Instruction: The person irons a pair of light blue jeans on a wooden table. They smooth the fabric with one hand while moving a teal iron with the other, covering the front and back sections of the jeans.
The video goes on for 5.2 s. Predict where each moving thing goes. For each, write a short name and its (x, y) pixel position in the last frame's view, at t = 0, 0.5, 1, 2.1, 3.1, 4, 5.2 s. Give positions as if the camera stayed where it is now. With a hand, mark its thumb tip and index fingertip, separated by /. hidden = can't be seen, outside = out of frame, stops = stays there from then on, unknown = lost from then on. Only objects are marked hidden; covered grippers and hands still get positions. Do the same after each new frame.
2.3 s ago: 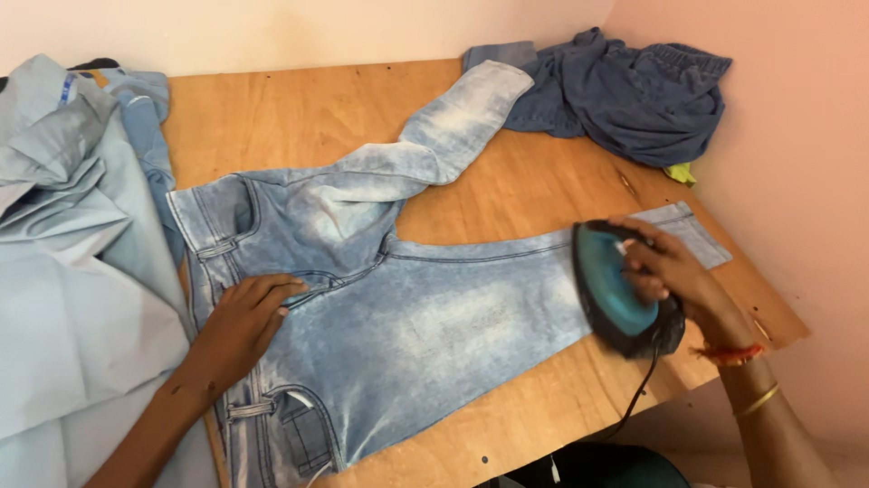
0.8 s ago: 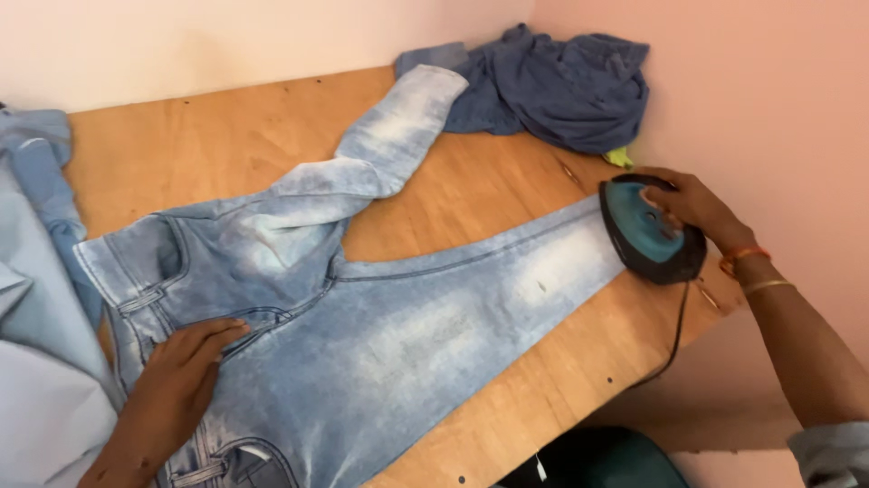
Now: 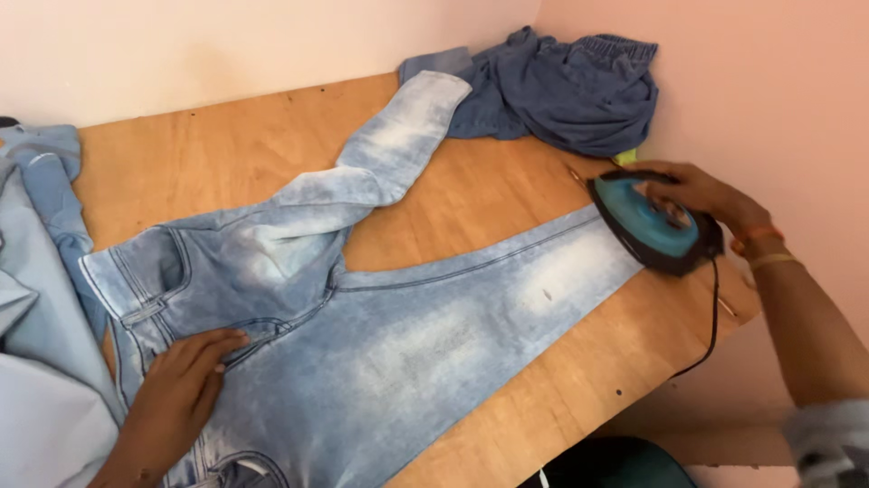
teal and black iron: (654, 221) (669, 240) (659, 252) (594, 235) (585, 292) (570, 287) (476, 327)
left hand: (221, 370)/(243, 338) (220, 365)/(241, 335) (215, 363)/(236, 334) (234, 358)/(241, 328) (242, 363)/(248, 335) (224, 358)/(226, 317) (227, 367)/(232, 328)
right hand: (645, 191)/(629, 171) (648, 210)/(631, 189) (639, 213)/(619, 199) (571, 202)/(555, 191) (552, 260)/(523, 255) (565, 295)/(517, 276) (461, 335)/(430, 321)

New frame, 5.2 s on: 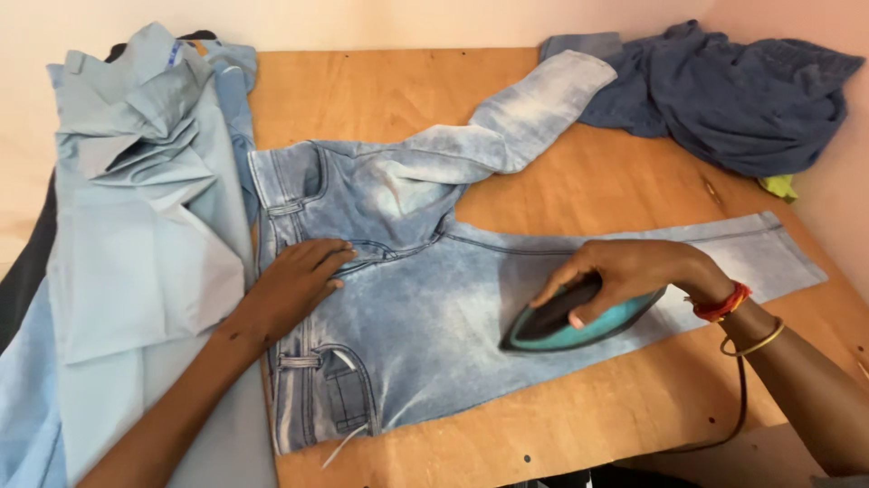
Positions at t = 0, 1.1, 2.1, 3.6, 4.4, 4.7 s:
teal and black iron: (581, 313) (526, 295) (445, 352) (563, 357) (649, 288) (672, 314)
left hand: (338, 287)/(351, 254) (349, 385)/(358, 267) (339, 276)/(357, 243) (341, 317)/(349, 257) stops
right hand: (565, 316)/(533, 296) (489, 282)/(487, 259) (414, 328)/(382, 299) (560, 294)/(548, 289) (652, 241)/(639, 232) (670, 262)/(654, 257)

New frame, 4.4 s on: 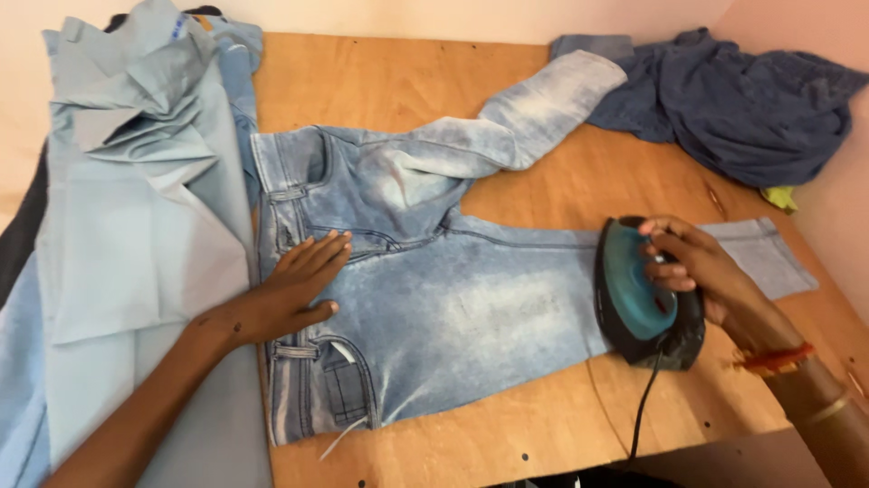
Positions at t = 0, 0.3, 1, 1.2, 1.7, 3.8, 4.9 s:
teal and black iron: (646, 291) (668, 318) (728, 285) (737, 267) (813, 280) hidden (609, 306)
left hand: (334, 308)/(347, 248) (334, 306)/(346, 246) (331, 309)/(347, 249) (328, 309)/(347, 247) (332, 309)/(351, 257) (516, 370)/(520, 330) (389, 311)/(386, 279)
right hand: (652, 244)/(640, 235) (669, 266)/(653, 260) (740, 239)/(722, 234) (751, 215)/(734, 212) (826, 233)/(832, 263) unknown

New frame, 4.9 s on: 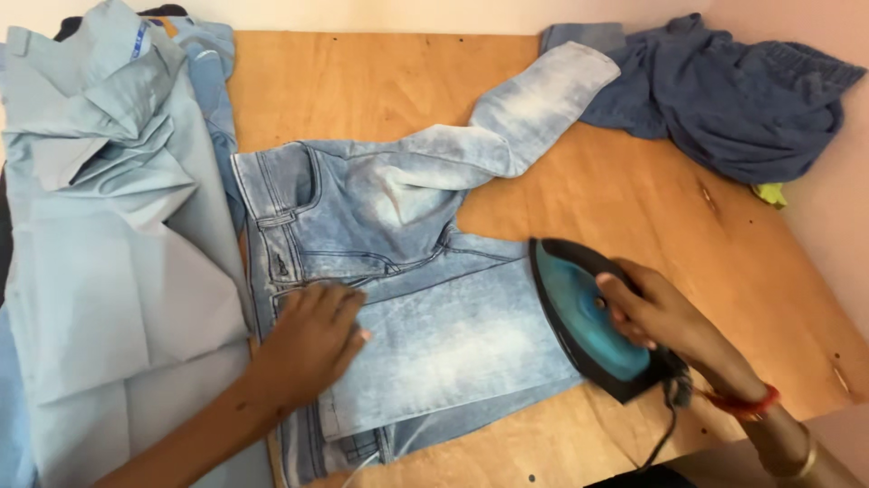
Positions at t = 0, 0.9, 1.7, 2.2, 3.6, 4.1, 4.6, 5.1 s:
teal and black iron: (600, 319) (536, 313) (467, 332) (433, 343) (507, 354) (545, 330) (614, 327) (630, 323)
left hand: (371, 341)/(364, 305) (333, 314)/(341, 303) (332, 304)/(344, 304) (327, 311)/(350, 307) (338, 322)/(341, 307) (336, 324)/(339, 309) (329, 328)/(335, 315) (327, 329)/(341, 309)
right hand: (598, 278)/(609, 303) (553, 328)/(504, 283) (471, 338)/(435, 303) (437, 352)/(389, 311) (525, 363)/(482, 331) (549, 330)/(520, 285) (610, 304)/(600, 266) (620, 284)/(622, 249)

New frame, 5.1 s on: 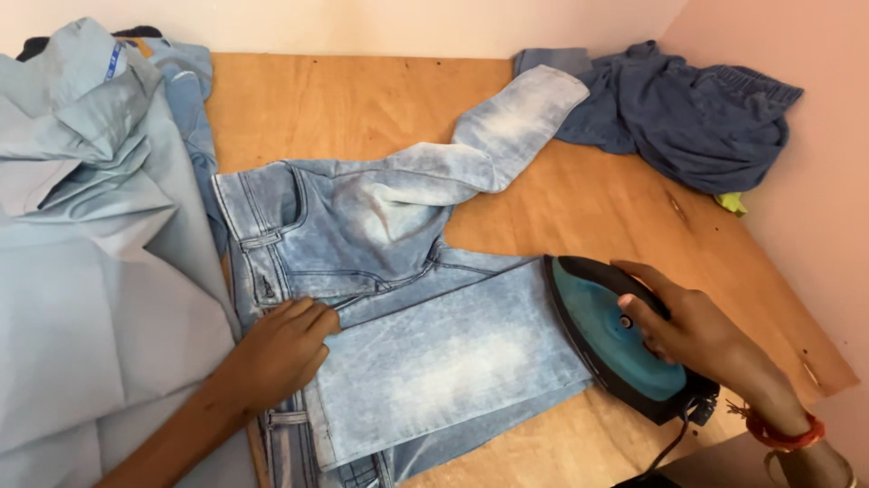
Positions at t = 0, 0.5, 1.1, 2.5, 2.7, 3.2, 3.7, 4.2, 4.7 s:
teal and black iron: (625, 336) (583, 313) (586, 336) (562, 335) (546, 348) (499, 349) (427, 356) (420, 379) (536, 375)
left hand: (322, 350)/(337, 329) (376, 403)/(395, 340) (377, 417)/(398, 345) (340, 334)/(356, 318) (337, 334)/(355, 321) (333, 336)/(351, 323) (322, 339)/(349, 316) (313, 336)/(350, 313) (309, 340)/(347, 321)
right hand: (614, 297)/(613, 264) (580, 277)/(561, 249) (585, 294)/(554, 275) (560, 329)/(530, 315) (557, 351)/(517, 339) (509, 352)/(464, 314) (447, 370)/(399, 333) (447, 378)/(405, 338) (539, 360)/(502, 318)

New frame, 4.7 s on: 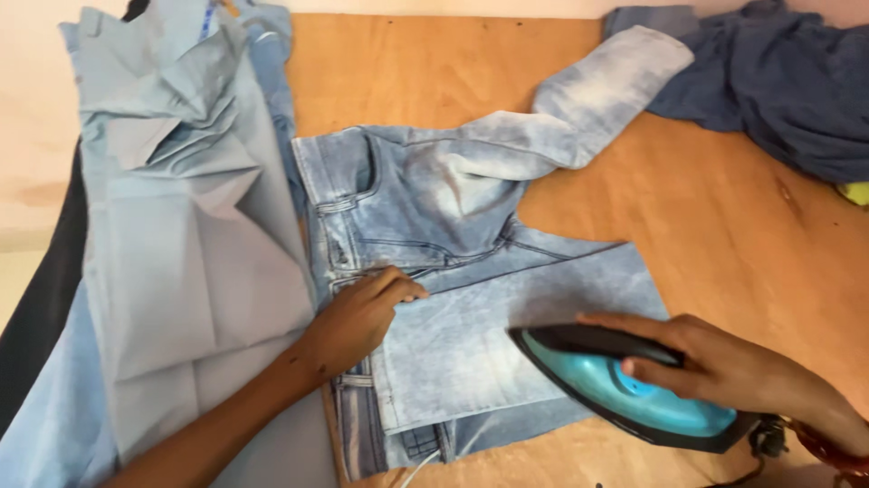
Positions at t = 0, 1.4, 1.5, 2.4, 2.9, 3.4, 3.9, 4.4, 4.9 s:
teal and black iron: (631, 386) (863, 354) outside outside outside stops
light blue faded jeans: (485, 266) (485, 266) (485, 266) (531, 286) (490, 268) (525, 254) (534, 267) (529, 235) (587, 132)
left hand: (381, 311)/(418, 297) (392, 310)/(404, 287) (399, 317)/(398, 289) outside (390, 143)/(393, 110) (390, 99)/(370, 75) (321, 399)/(337, 365) (406, 271)/(412, 256) (377, 228)/(398, 188)
right hand: (619, 362)/(579, 312) (833, 301)/(830, 306) outside outside (775, 361)/(780, 325) (618, 199)/(625, 131) (770, 199)/(753, 190) (747, 189)/(730, 156) (802, 158)/(795, 110)

